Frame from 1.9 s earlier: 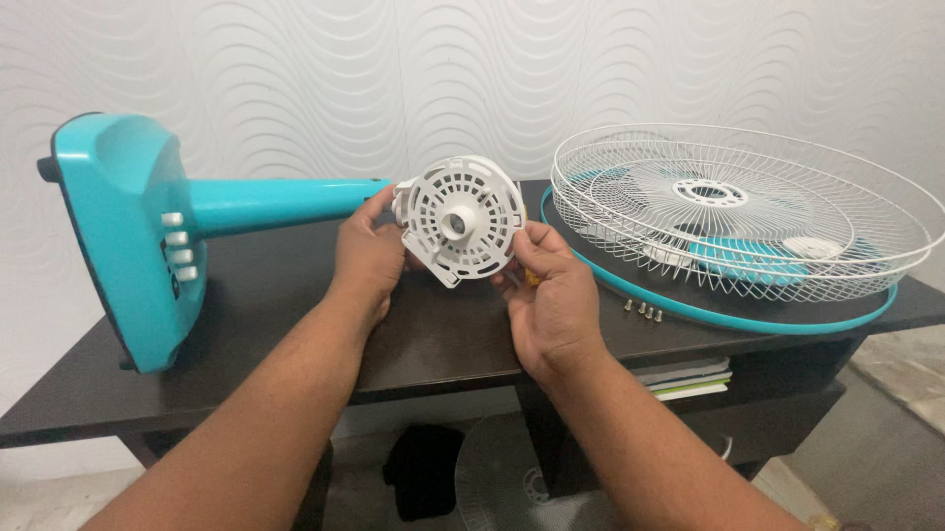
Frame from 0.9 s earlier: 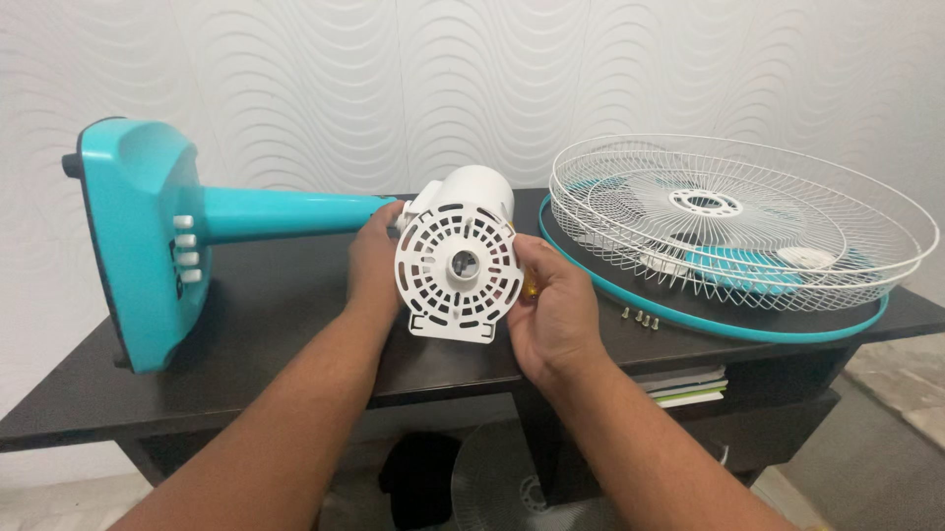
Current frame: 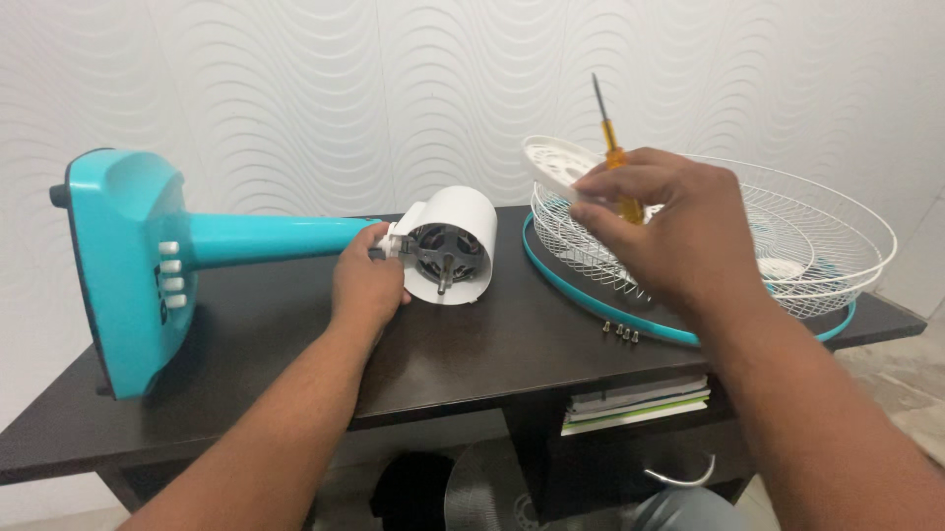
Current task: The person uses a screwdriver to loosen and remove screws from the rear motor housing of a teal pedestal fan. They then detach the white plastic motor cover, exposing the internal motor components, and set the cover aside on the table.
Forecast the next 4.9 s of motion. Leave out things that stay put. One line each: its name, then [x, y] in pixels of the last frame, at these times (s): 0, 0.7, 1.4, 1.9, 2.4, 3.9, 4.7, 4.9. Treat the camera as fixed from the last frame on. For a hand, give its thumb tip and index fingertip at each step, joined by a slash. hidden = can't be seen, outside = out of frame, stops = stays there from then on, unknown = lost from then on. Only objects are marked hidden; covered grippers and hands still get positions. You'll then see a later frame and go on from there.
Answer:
teal fan stand with motor: [230, 239] [231, 239] [229, 236] [233, 237] [232, 239] [159, 199] [107, 176] [109, 174]
round white slotted plate: [569, 171] [682, 246] [705, 269] [697, 270] stops
white cylindrical motor cover: [452, 236] [452, 236] [452, 236] [453, 234] [451, 243] [435, 252] [419, 263] [418, 258]
yellow screwdriver: [616, 153] [698, 204] [701, 193] [518, 224] [525, 256] [508, 268] [488, 250] [489, 251]
left hand: [393, 263]/[387, 225] [394, 263]/[389, 228] [392, 261]/[380, 222] [349, 231]/[304, 251] [312, 215]/[308, 225] [295, 180]/[293, 187] [242, 135]/[256, 167] [237, 127]/[254, 158]
right hand: [573, 212]/[579, 199] [692, 268]/[697, 251] [680, 249]/[691, 239] [458, 258]/[500, 229] [486, 268]/[487, 289] [480, 287]/[469, 276] [434, 305]/[453, 222] [414, 321]/[461, 225]

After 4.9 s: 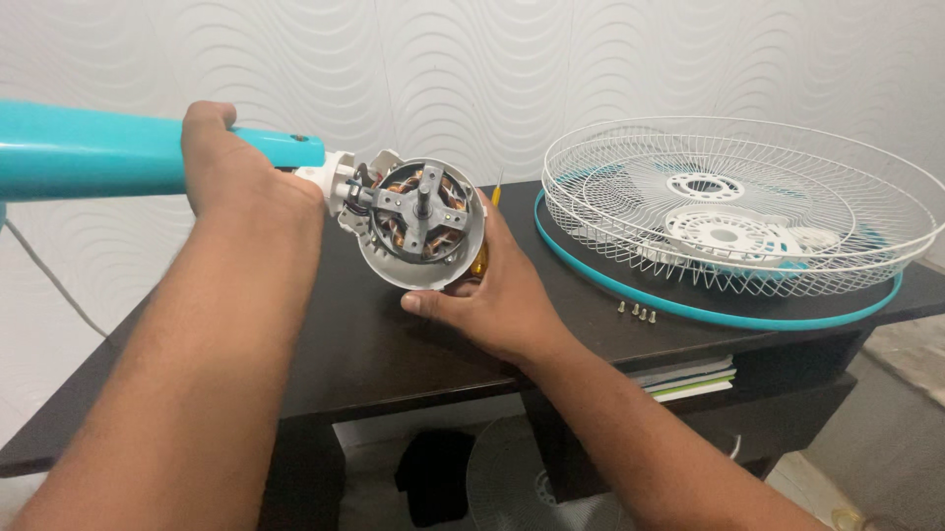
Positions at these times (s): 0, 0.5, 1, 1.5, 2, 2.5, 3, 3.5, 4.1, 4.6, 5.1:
teal fan stand with motor: [86, 152] [105, 165] [84, 180] [35, 181] [27, 224] [101, 220] [197, 223] stops
white cylindrical motor cover: [419, 233] [444, 207] [478, 217] [473, 210] [462, 203] [470, 189] [481, 179] [558, 77] [652, 122] [657, 158] [696, 155]
yellow screwdriver: [490, 221] [526, 181] [541, 191] [550, 191] [550, 180] [563, 178] [589, 176] [694, 58] [703, 41] [690, 77] [707, 39]
left hand: [216, 97]/[241, 132] [238, 107]/[261, 140] [198, 119]/[226, 156] [115, 100]/[158, 142] [89, 165]/[118, 181] [228, 167]/[235, 177] [305, 188]/[325, 195] [312, 196]/[324, 209] [311, 192]/[325, 204] [315, 194]/[327, 207] [302, 195]/[324, 209]
right hand: [411, 298]/[461, 195] [425, 277]/[501, 179] [446, 274]/[521, 185] [451, 266]/[527, 188] [440, 261]/[522, 181] [442, 254]/[534, 164] [452, 248]/[557, 152] [518, 164]/[655, 52] [671, 181]/[690, 70] [677, 209]/[671, 101] [667, 98]/[669, 48]

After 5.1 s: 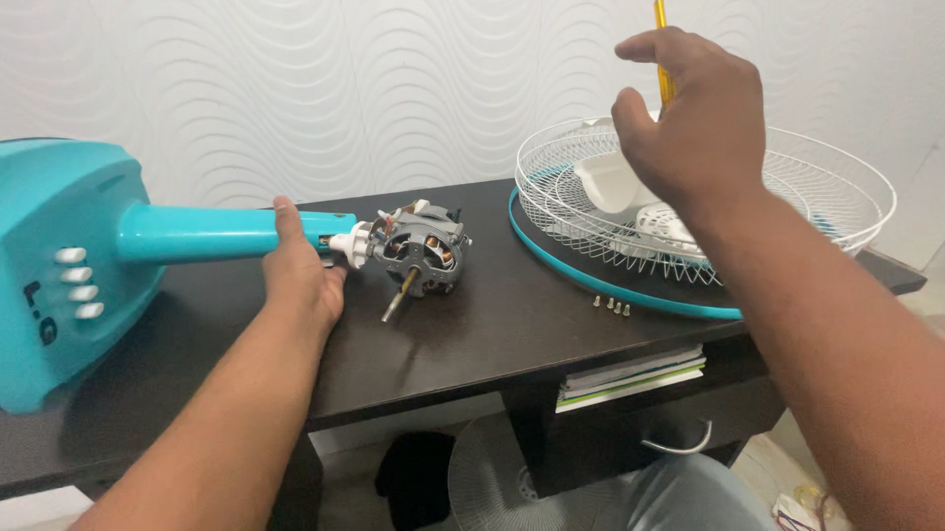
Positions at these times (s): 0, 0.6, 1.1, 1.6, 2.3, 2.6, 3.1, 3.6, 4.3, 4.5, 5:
teal fan stand with motor: [174, 233] [175, 225] [173, 229] [173, 236] [186, 218] [184, 221] [155, 239] [178, 213] [203, 221] [202, 225] [195, 231]
yellow screwdriver: [663, 52] [479, 271] [466, 300] stops
left hand: [276, 203]/[299, 217] [271, 204]/[302, 225] [304, 217]/[313, 242] [312, 233]/[319, 264] [312, 229]/[304, 236] [296, 225]/[306, 236] [271, 204]/[247, 223] [240, 183]/[240, 192] [287, 191]/[260, 207] [283, 193]/[255, 214] [252, 195]/[245, 216]
right hand: [631, 106]/[632, 57] [479, 295]/[482, 249] [459, 300]/[475, 240] [403, 300]/[444, 322] [346, 328]/[405, 325] [353, 316]/[382, 269] [389, 220]/[402, 226] [427, 163]/[443, 187] [458, 188]/[459, 182] [454, 201]/[457, 188] [410, 127]/[423, 138]

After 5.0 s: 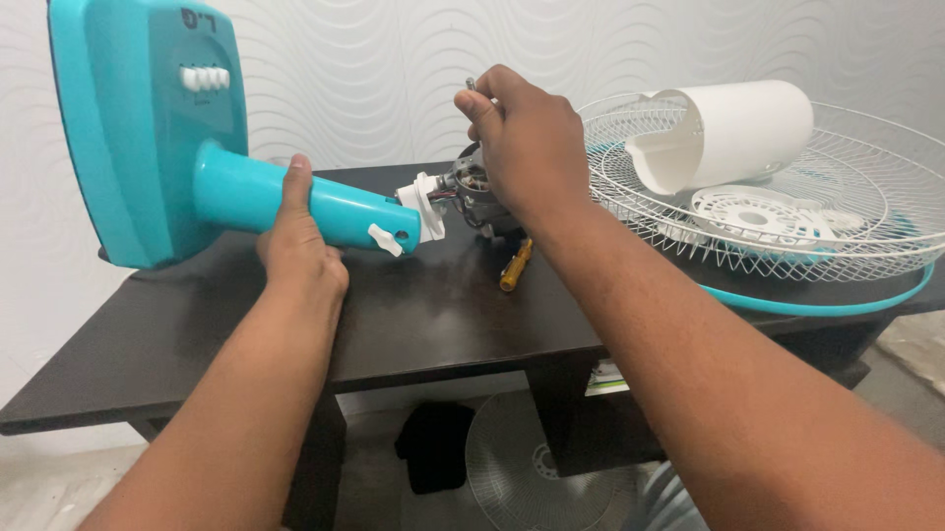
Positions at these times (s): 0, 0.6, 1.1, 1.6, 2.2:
teal fan stand with motor: [245, 193] [249, 198] [248, 196] [244, 195] [241, 170]
left hand: [300, 161]/[291, 183] [282, 165]/[291, 183] [279, 166]/[286, 197] [260, 171]/[280, 197] [292, 160]/[297, 168]
right hand: [462, 95]/[473, 107] [506, 147]/[537, 113] [527, 230]/[548, 197] [533, 201]/[532, 195] [526, 203]/[527, 218]

